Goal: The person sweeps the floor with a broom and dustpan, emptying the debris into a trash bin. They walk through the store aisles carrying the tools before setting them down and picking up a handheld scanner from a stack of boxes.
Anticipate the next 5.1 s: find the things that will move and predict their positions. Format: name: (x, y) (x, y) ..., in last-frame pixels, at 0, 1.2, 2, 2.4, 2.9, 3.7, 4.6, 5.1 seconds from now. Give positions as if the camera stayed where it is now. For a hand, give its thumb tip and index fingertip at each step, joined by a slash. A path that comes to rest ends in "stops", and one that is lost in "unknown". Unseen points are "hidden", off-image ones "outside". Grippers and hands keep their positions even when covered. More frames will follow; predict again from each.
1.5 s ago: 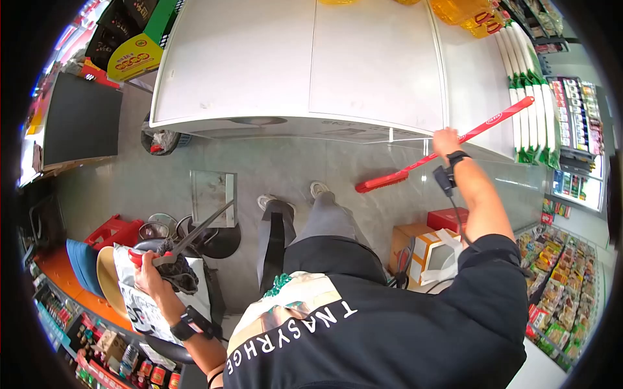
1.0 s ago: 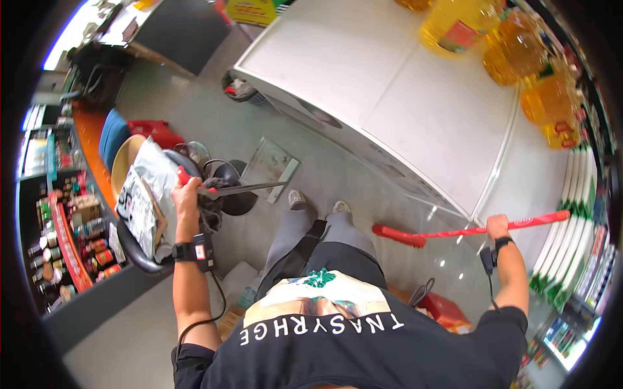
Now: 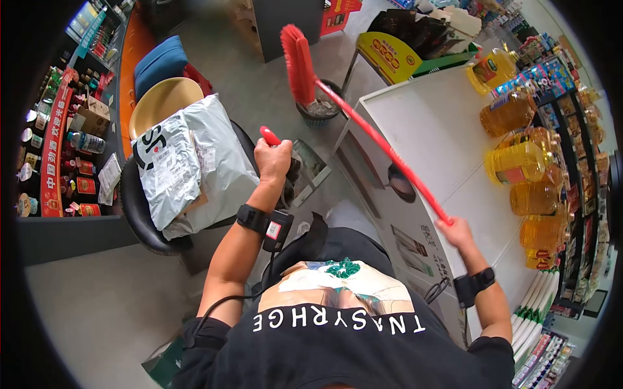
red broom: (378, 139) (380, 41) (356, 56) (310, 83) (288, 70) (275, 62) (275, 36) (279, 50)
long-handled dustpan: (302, 173) (283, 16) (310, 17) (312, 20) (310, 18) (304, 19) (318, 20) (316, 21)
left hand: (283, 141)/(277, 144) (267, 2)/(266, 3) outside (306, 2)/(306, 2) (307, 4)/(307, 4) outside (318, 8)/(319, 8) (318, 10)/(318, 9)
right hand: (436, 222)/(443, 225) (452, 45)/(462, 54) (374, 23)/(380, 28) (250, 63)/(234, 74) (217, 54)/(201, 56) (196, 47)/(177, 55) (217, 16)/(206, 15) (231, 36)/(219, 45)

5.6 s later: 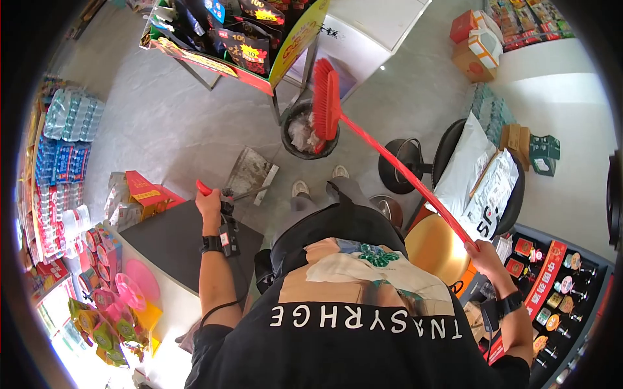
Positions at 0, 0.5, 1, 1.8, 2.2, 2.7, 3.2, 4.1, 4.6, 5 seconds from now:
red broom: (404, 171) (409, 201) (423, 213) (424, 224) (431, 225) (425, 231) (387, 212) (233, 100) (182, 75) (233, 126)
long-handled dustpan: (249, 179) (248, 179) (263, 193) (281, 204) (274, 191) (264, 178) (232, 172) (151, 149) (117, 104) (130, 104)
left hand: (217, 191)/(213, 191) (219, 190)/(215, 190) (220, 201)/(216, 200) (217, 208)/(214, 208) (212, 183)/(208, 184) (206, 167)/(202, 169) (173, 166)/(170, 167) (105, 156)/(105, 159) (79, 122)/(78, 125) (100, 109)/(101, 113)
right hand: (466, 245)/(473, 255) (457, 275)/(458, 290) (462, 284)/(462, 297) (452, 282)/(451, 294) (454, 297)/(453, 310) (458, 315)/(461, 323) (461, 279)/(471, 279) (312, 119)/(331, 123) (234, 78)/(251, 81) (249, 157)/(267, 162)

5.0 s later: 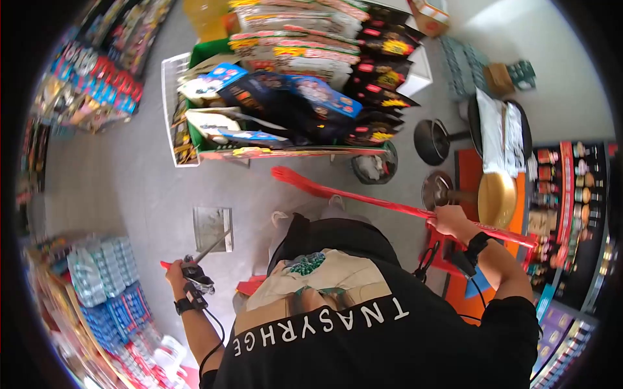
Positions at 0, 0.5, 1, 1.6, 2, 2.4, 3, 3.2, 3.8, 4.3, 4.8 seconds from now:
red broom: (389, 205) (476, 219) (474, 162) (456, 115) (450, 107) (455, 115) (467, 134) (463, 136) (464, 160) (467, 169) (474, 178)
long-handled dustpan: (212, 233) (271, 218) (318, 200) (353, 192) (368, 208) (380, 220) (382, 201) (383, 201) (398, 213) (406, 211) (423, 204)
left hand: (179, 259)/(181, 262) (208, 245)/(216, 247) (254, 233)/(259, 237) (327, 255)/(332, 255) (359, 288)/(359, 285) (370, 289)/(369, 289) (376, 260)/(375, 263) (373, 258)/(372, 260) (384, 246)/(383, 247) (398, 240)/(392, 241) (418, 233)/(410, 232)
right hand: (431, 221)/(439, 217) (491, 232)/(495, 232) (494, 178)/(497, 180) (473, 119)/(475, 116) (467, 108)/(468, 104) (473, 120)/(475, 118) (491, 143)/(494, 141) (484, 143)/(486, 142) (488, 175)/(489, 175) (496, 192)/(497, 194) (501, 201)/(503, 206)

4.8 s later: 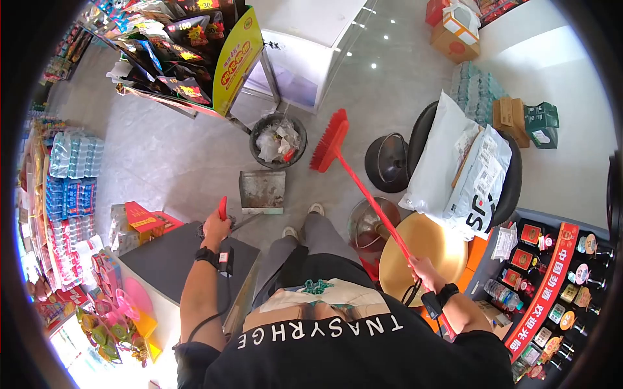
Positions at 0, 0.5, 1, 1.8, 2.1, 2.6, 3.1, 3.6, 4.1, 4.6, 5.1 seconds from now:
red broom: (375, 204) (381, 132) (368, 120) (347, 246) (359, 232) (340, 261) (356, 260) (339, 267) (352, 277) (391, 249) (354, 261)
long-handled dustpan: (261, 194) (277, 189) (280, 184) (269, 208) (263, 215) (264, 216) (256, 228) (239, 229) (233, 238) (242, 260) (254, 243)
left hand: (229, 220)/(224, 215) (253, 225)/(250, 222) (264, 223)/(260, 218) (262, 220)/(259, 214) (256, 231)/(256, 224) (264, 232)/(264, 225) (233, 235)/(235, 228) (229, 236)/(229, 229) (214, 245)/(210, 235) (190, 243)/(178, 230) (205, 197)/(194, 180)
right hand: (410, 258)/(410, 267) (392, 163)/(385, 175) (369, 148)/(368, 143) (368, 293)/(371, 281) (377, 278)/(380, 266) (365, 309)/(368, 296) (387, 322)/(391, 320) (365, 314)/(368, 308) (400, 351)/(403, 349) (428, 351)/(433, 347) (415, 344)/(422, 340)

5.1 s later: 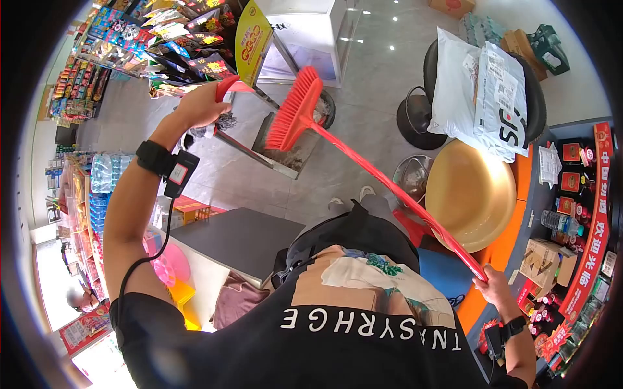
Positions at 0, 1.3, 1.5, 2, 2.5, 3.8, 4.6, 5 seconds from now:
red broom: (391, 187) (389, 172) (399, 169) (396, 175) (400, 170) (453, 172) (168, 117) (121, 116)
long-handled dustpan: (277, 153) (275, 159) (276, 159) (289, 160) (290, 155) (250, 176) (158, 164) (124, 145)
left hand: (229, 107)/(220, 100) (226, 101)/(219, 99) (224, 105)/(216, 102) (227, 99)/(218, 99) (231, 99)/(225, 98) (162, 172)/(156, 178) (123, 169)/(127, 170) (96, 159)/(97, 163)
right hand: (475, 280)/(483, 275) (465, 252)/(473, 246) (465, 246)/(472, 242) (469, 261)/(476, 254) (456, 250)/(466, 246) (522, 189)/(523, 182) (164, 97)/(168, 95) (118, 105)/(118, 105)

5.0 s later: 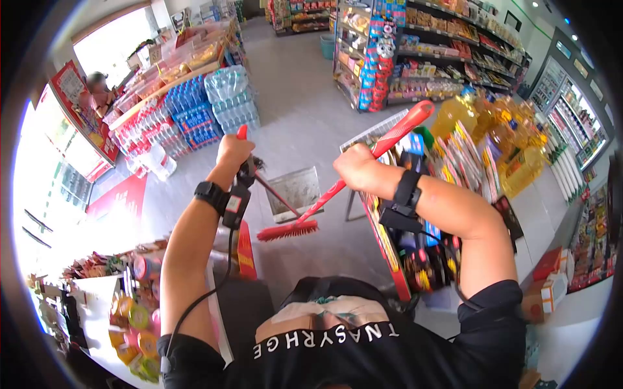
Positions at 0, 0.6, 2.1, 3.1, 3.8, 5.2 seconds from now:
red broom: (336, 189) (326, 98) (350, 61) (306, 30) (285, 11) (256, 3)
long-handled dustpan: (290, 194) (256, 118) (276, 31) (267, 19) (268, 12) (244, 13)
left hand: (250, 145)/(244, 147) (240, 96)/(237, 97) (266, 26)/(264, 27) (258, 16)/(257, 17) (260, 10)/(259, 11) (240, 12)/(240, 13)
right hand: (350, 175)/(349, 171) (346, 89)/(345, 87) (339, 65)/(341, 67) (309, 27)/(311, 27) (284, 8)/(284, 8) outside

